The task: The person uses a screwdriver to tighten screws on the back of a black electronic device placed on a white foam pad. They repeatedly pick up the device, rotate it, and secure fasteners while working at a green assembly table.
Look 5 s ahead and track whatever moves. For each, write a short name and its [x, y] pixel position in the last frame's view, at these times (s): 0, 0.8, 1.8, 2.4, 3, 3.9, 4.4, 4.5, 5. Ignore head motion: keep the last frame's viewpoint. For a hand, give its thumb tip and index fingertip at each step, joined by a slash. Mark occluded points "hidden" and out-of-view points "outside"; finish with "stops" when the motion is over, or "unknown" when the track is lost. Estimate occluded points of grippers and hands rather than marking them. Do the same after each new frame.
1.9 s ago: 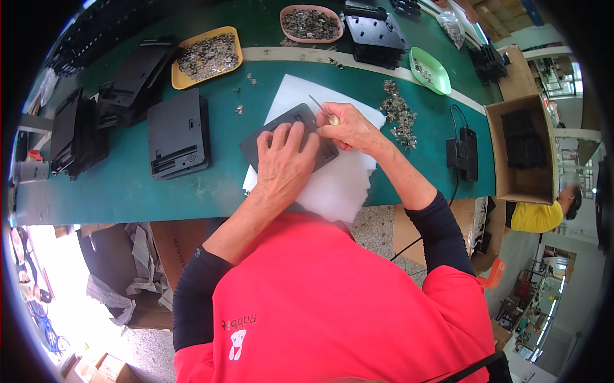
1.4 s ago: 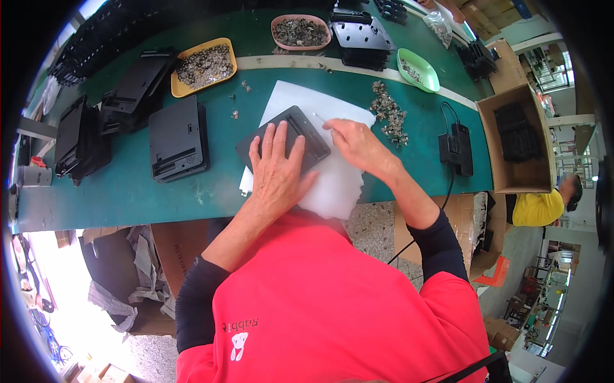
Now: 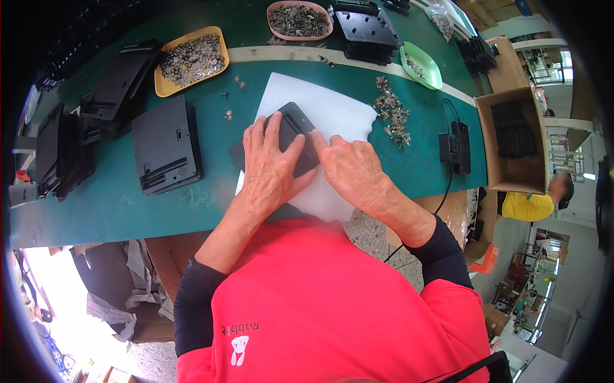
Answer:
black plastic device panel: [276, 145] [291, 140] [279, 145] [280, 143] [277, 144] [277, 143] [285, 142] [291, 152] [272, 128]
yellow-handled screwdriver: [324, 143] hidden [325, 141] [326, 134] [303, 127] [321, 114] [331, 107] [330, 116] [344, 112]
left hand: [304, 168]/[302, 136] [319, 165]/[311, 135] [305, 168]/[303, 133] [303, 165]/[295, 125] [307, 167]/[290, 125] [305, 166]/[294, 121] [304, 162]/[287, 124] [294, 157]/[280, 124] [292, 132]/[302, 117]
right hand: [329, 158]/[324, 137] [340, 128]/[326, 122] [337, 153]/[320, 130] [335, 141]/[321, 127] [310, 137]/[299, 114] [290, 135]/[289, 128] [329, 116]/[319, 100] [328, 119]/[320, 110] [334, 116]/[327, 118]

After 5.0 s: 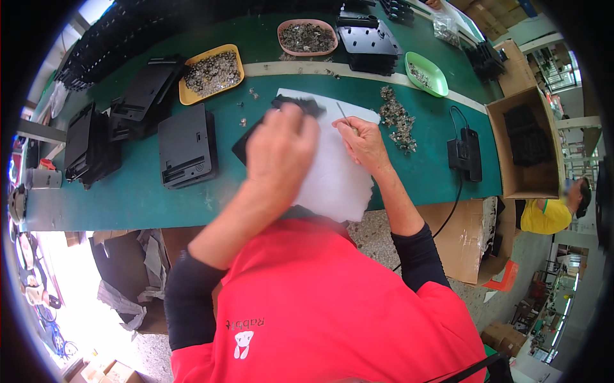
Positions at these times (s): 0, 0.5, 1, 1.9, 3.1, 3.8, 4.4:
yellow-handled screwdriver: [347, 121] [331, 143] [325, 150] [325, 142] [337, 130] [341, 121] [311, 94]
left hand: [294, 137]/[302, 124] [305, 164]/[303, 143] [310, 156]/[304, 133] [308, 154]/[305, 147] [312, 157]/[303, 138] [311, 163]/[300, 134] [309, 162]/[300, 134]
right hand: [337, 124]/[332, 127] [329, 143]/[329, 143] [328, 154]/[330, 152] [328, 144]/[327, 148] [335, 130]/[332, 129] [321, 126]/[318, 116] [294, 115]/[300, 112]

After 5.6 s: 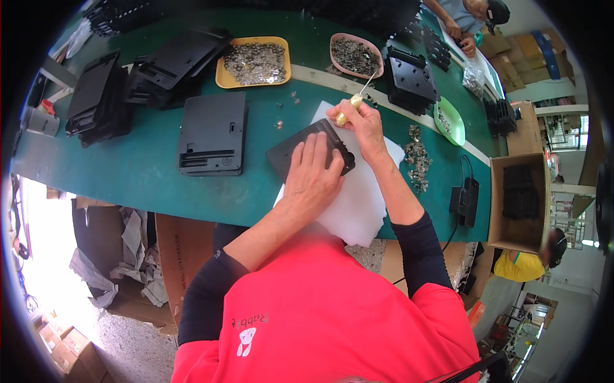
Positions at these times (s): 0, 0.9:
left hand: [338, 176]/[338, 154] [290, 192]/[285, 178]

